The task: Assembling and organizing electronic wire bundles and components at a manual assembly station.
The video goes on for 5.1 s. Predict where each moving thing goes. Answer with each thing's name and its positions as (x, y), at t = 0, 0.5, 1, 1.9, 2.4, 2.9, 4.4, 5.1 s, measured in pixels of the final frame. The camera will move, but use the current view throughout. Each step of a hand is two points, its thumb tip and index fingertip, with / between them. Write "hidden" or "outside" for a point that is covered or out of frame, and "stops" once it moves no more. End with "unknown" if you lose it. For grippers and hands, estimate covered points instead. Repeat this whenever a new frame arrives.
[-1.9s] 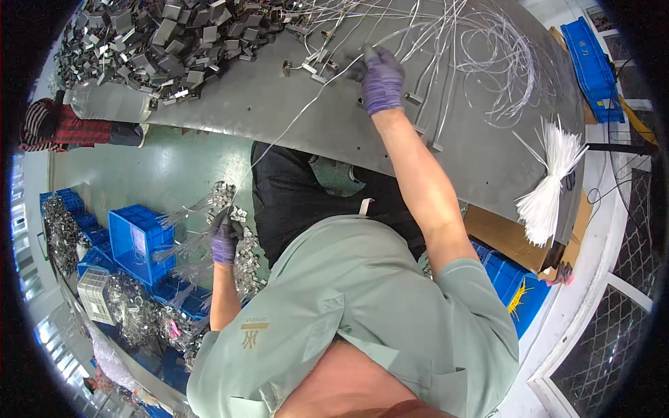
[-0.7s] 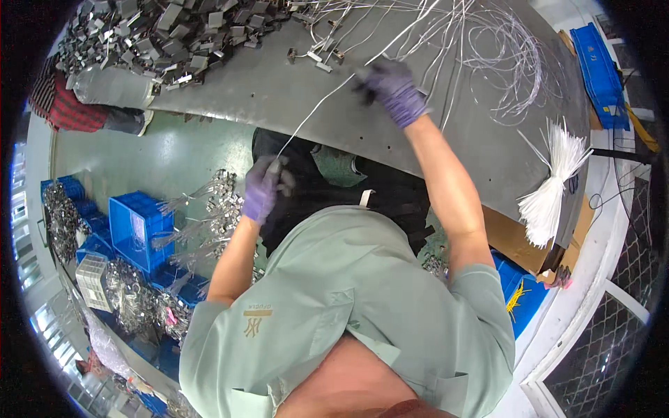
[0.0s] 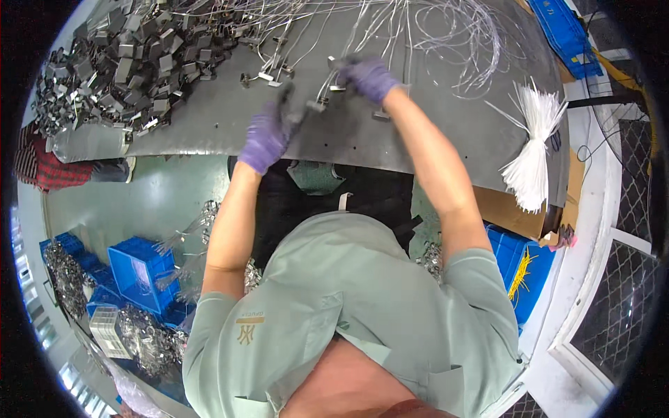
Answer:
thin wire with metal connector: hidden hidden hidden (242, 55) (251, 88) (224, 107) (273, 113) (278, 104)
clear plastic sleeve: hidden (442, 35) (445, 49) (343, 44) (333, 44) (332, 40) (369, 33) (332, 34)
left hand: (294, 112)/(281, 90) (217, 184)/(209, 175) (253, 88)/(253, 70) (221, 88)/(229, 91) (234, 142)/(234, 134) (195, 188)/(196, 175) (206, 252)/(211, 239) (228, 215)/(234, 198)
right hand: (333, 75)/(341, 71) (425, 40)/(427, 37) (466, 65)/(467, 61) (276, 106)/(271, 104) (254, 98)/(252, 94) (272, 88)/(271, 84) (326, 49)/(323, 45) (284, 88)/(284, 92)

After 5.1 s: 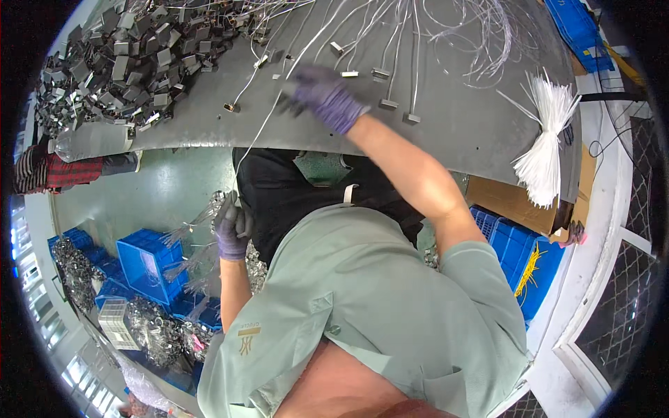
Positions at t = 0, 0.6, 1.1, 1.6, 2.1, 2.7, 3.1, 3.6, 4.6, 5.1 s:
thin wire with metal connector: (280, 94) (305, 76) (368, 48) (370, 50) (378, 44) (371, 59) stops
thin wire with metal connector: (258, 69) (258, 69) (258, 69) (258, 69) (258, 69) (264, 56) (252, 55) (209, 87) (233, 93) (241, 101)
clear plastic sleeve: (334, 21) (330, 46) (380, 38) hidden hidden hidden hidden hidden hidden hidden
clear plastic sleeve: hidden hidden hidden hidden hidden hidden (515, 116) (517, 121) (513, 148) (517, 132)
left hand: (232, 207)/(238, 190) (250, 136)/(260, 126) (273, 86)/(255, 68) (345, 105)/(338, 76) (349, 101)/(341, 61) (250, 99)/(246, 87) (237, 100)/(236, 99) (198, 173)/(204, 174) (232, 203)/(235, 203) (228, 211)/(238, 220)
right hand: (285, 77)/(286, 81) (268, 138)/(273, 138) (352, 61)/(356, 70) (338, 81)/(345, 81) (366, 59)/(369, 60) (475, 113)/(474, 103) (499, 126)/(502, 117) (461, 111)/(463, 108) (471, 174)/(465, 175) (479, 154)/(486, 152)

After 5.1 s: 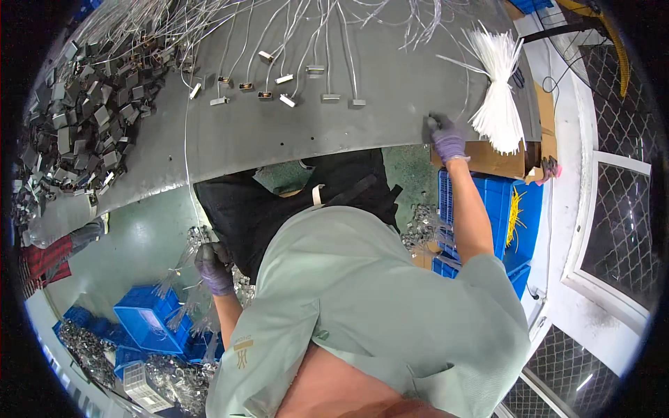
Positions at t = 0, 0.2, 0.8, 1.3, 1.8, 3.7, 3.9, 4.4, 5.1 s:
thin wire with metal connector: (186, 136) (182, 140) (215, 117) (321, 127) (318, 105) (266, 43) stops
thin wire with metal connector: (223, 61) (223, 61) (223, 61) (223, 61) (223, 61) (223, 61) (222, 59) (222, 57) (180, 141)
clear plastic sleeve: (466, 89) (466, 98) (473, 71) (417, 43) (406, 35) hidden hidden hidden hidden
left hand: (206, 248)/(218, 254) (207, 254)/(219, 262) (211, 246)/(218, 257) (243, 235)/(243, 228) (236, 233)/(232, 221) (227, 99)/(231, 91) (209, 104)/(202, 98) (222, 90)/(216, 88) (173, 230)/(180, 237)
right hand: (434, 120)/(439, 116) (438, 137)/(448, 131) (473, 103)/(477, 96) (407, 65)/(401, 64) (415, 29)/(409, 27) (267, 197)/(269, 179) (381, 256)/(381, 239) (368, 72)/(365, 62) (417, 56)/(421, 60)

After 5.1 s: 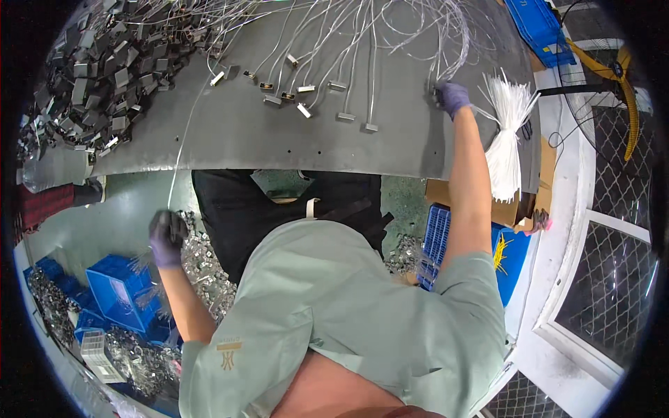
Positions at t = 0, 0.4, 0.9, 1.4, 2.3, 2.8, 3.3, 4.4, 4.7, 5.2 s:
thin wire with metal connector: (188, 125) (330, 139) (322, 129) (325, 129) (303, 76) (316, 69) stops
thin wire with metal connector: (208, 57) (208, 57) (208, 57) (208, 57) (208, 57) (208, 57) (220, 51) (244, 131) (256, 139) (260, 125)
clear plastic sleeve: (444, 63) (407, 52) (437, 55) (426, 60) (325, 45) hidden hidden hidden hidden hidden
clear plastic sleeve: hidden hidden hidden hidden hidden (449, 56) (419, 64) (322, 9) (325, 16) (314, 36)
left hand: (163, 213)/(168, 221) (224, 232)/(224, 241) (214, 223)/(215, 233) (214, 227)/(215, 235) (272, 132)/(265, 114) (210, 94)/(201, 88) (208, 77)/(204, 72) (194, 255)/(196, 257) (200, 255)/(203, 256) (202, 206)/(216, 211)
right hand: (433, 91)/(437, 95) (387, 84)/(380, 80) (443, 65)/(436, 61) (422, 63)/(417, 58) (278, 105)/(289, 100) (436, 86)/(437, 86) (408, 115)/(403, 107) (320, 24)/(316, 27) (315, 38)/(312, 38) (275, 90)/(281, 92)

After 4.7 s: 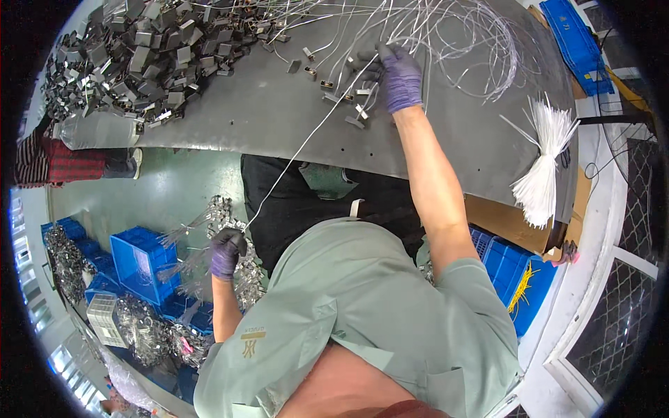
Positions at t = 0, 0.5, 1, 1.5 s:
thin wire with metal connector: (314, 133) (320, 119) (380, 83) (380, 83)
clear plastic sleeve: (389, 26) (378, 43) hidden hidden
left hand: (238, 235)/(240, 237) (251, 187)/(264, 195) (287, 126)/(285, 109) (283, 104)/(279, 90)
right hand: (379, 45)/(375, 45) (339, 88)/(343, 91) (417, 86)/(419, 78) (485, 107)/(485, 110)

